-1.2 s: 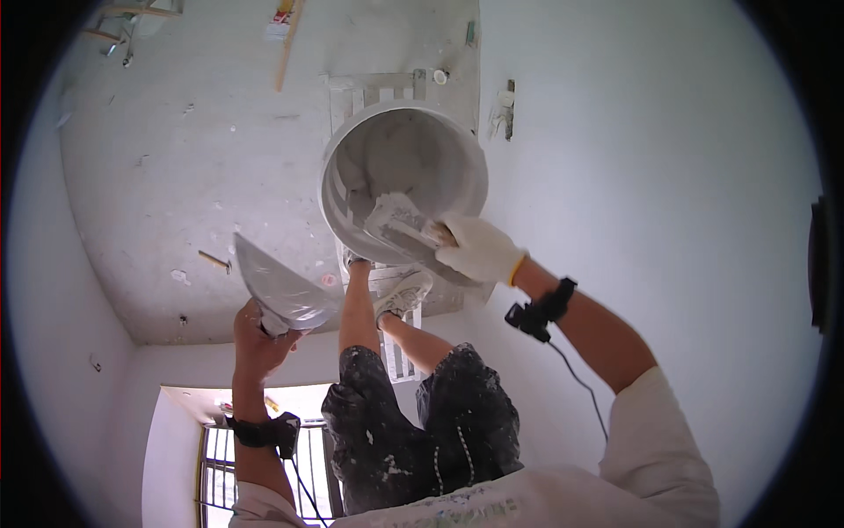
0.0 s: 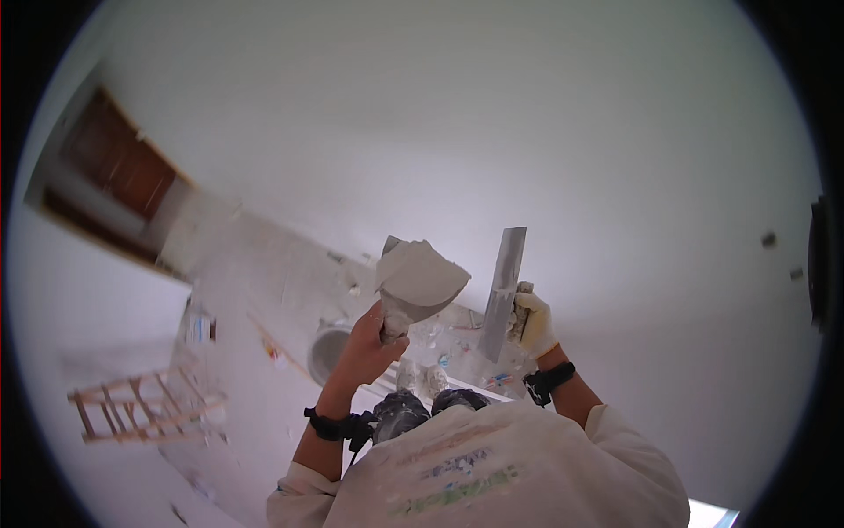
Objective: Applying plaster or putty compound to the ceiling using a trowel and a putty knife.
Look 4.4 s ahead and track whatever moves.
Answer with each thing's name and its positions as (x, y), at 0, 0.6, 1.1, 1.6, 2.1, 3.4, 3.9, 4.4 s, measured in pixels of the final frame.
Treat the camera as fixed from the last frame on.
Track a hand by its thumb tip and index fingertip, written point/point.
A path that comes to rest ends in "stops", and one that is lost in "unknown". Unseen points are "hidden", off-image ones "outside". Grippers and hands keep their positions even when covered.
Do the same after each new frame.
rectangular steel plastering trowel: (505, 294) (608, 428) (593, 462) (651, 510) hidden outside (749, 407) (695, 401)
wide metal putty knife: (414, 285) (650, 402) (583, 394) (655, 267) (756, 174) hidden hidden (715, 129)
left hand: (403, 342)/(400, 312) (590, 420)/(635, 398) (554, 413)/(559, 405) (634, 291)/(632, 287) (741, 205)/(735, 180) unknown
right hand: (514, 298)/(510, 298) (608, 444)/(612, 430) (605, 471)/(609, 460) (648, 513)/(653, 507) outside outside (738, 400)/(739, 411) (693, 408)/(694, 406)

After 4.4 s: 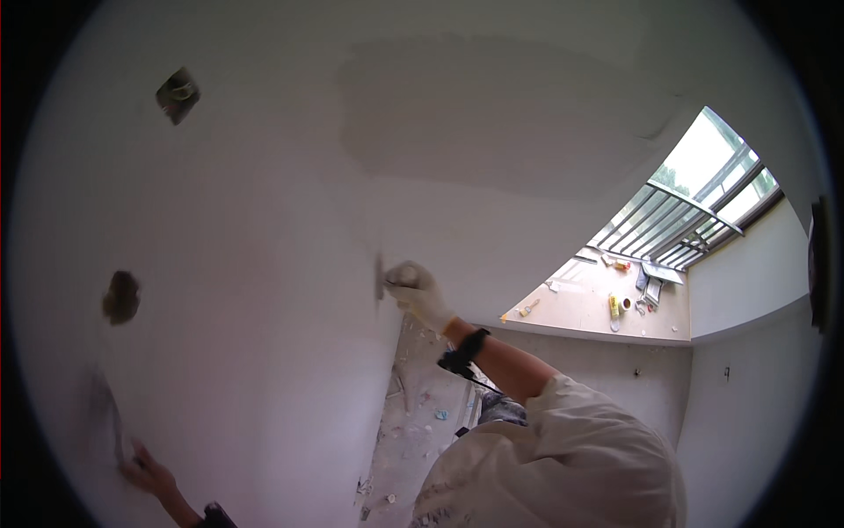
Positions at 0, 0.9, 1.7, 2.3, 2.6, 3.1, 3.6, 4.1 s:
rectangular steel plastering trowel: (382, 279) (424, 393) outside (424, 517) (436, 498) (430, 521) outside (390, 504)
wide metal putty knife: (108, 425) (365, 501) outside outside outside outside outside outside
left hand: (130, 438)/(122, 441) (402, 526)/(387, 511) outside outside (510, 527)/(516, 527) outside outside outside
right hand: (391, 283)/(393, 274) (434, 391)/(432, 385) outside (425, 515)/(420, 516) (433, 508)/(431, 504) (427, 525)/(422, 521) outside (394, 495)/(390, 500)

